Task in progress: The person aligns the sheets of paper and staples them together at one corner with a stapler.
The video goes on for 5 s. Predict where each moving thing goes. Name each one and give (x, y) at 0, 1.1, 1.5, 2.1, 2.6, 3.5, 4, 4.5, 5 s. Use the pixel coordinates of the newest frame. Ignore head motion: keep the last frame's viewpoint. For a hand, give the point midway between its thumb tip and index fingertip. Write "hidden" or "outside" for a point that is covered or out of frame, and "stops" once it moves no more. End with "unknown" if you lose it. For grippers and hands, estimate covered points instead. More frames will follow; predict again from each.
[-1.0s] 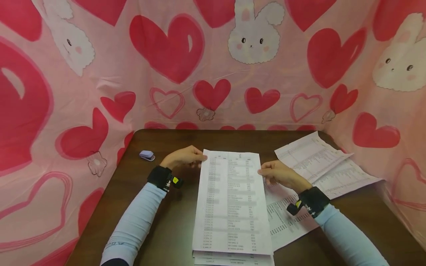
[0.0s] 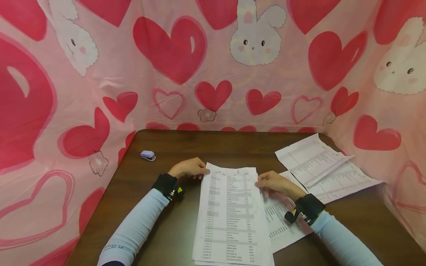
printed paper sheet: (282, 217) (282, 217) (282, 217) (282, 217) (282, 217) (282, 217) (281, 208) (282, 206) (285, 205)
left hand: (204, 176) (202, 174) (210, 165) (238, 170) (256, 172) (270, 184) (265, 185) (262, 184) (262, 183)
right hand: (254, 188) (258, 185) (274, 173) (293, 178) (308, 186) (305, 194) (303, 194) (304, 192) (310, 188)

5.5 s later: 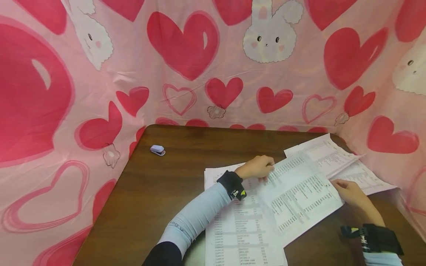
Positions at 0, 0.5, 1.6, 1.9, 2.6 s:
printed paper sheet: (298, 198) (303, 175) (302, 153) (303, 146) hidden
left hand: (273, 171) (269, 153) (267, 139) (267, 133) unknown
right hand: (330, 184) (336, 173) (337, 156) (340, 144) unknown

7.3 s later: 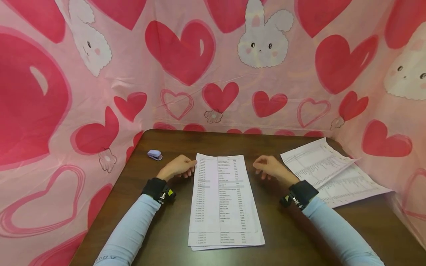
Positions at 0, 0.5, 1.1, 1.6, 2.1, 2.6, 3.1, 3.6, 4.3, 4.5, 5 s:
printed paper sheet with yellow marks: (315, 163) (315, 163) (315, 163) (315, 163) (315, 163) (315, 163) (315, 163) (315, 163) (315, 163) (304, 157) (301, 158)
left hand: (192, 170) (207, 159) (233, 155) (247, 154) (257, 149) (264, 146) (268, 148) (268, 153) (274, 157) (274, 158) (274, 161)
right hand: (252, 166) (271, 153) (296, 145) (305, 144) (313, 149) (320, 153) (332, 160) (339, 168) (338, 173) stops

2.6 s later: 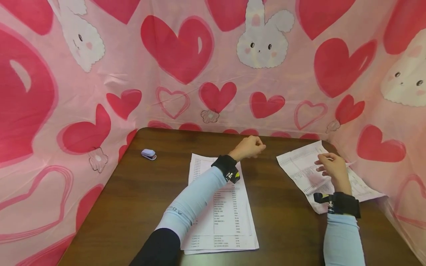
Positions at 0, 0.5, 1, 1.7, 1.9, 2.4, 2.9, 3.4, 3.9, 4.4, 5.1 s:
printed paper sheet with yellow marks: (307, 166) (307, 166) (307, 166) (307, 166) (309, 166) (305, 167) (299, 167) (298, 168) (298, 168) (298, 162) hidden
left hand: (261, 149) (265, 151) (265, 155) (271, 159) (271, 160) (270, 163) (271, 163) (268, 168) (268, 167) (268, 161) unknown
right hand: (317, 156) (328, 164) (334, 172) (334, 177) (333, 178) (332, 177) (327, 173) (322, 171) (321, 171) (319, 167) unknown

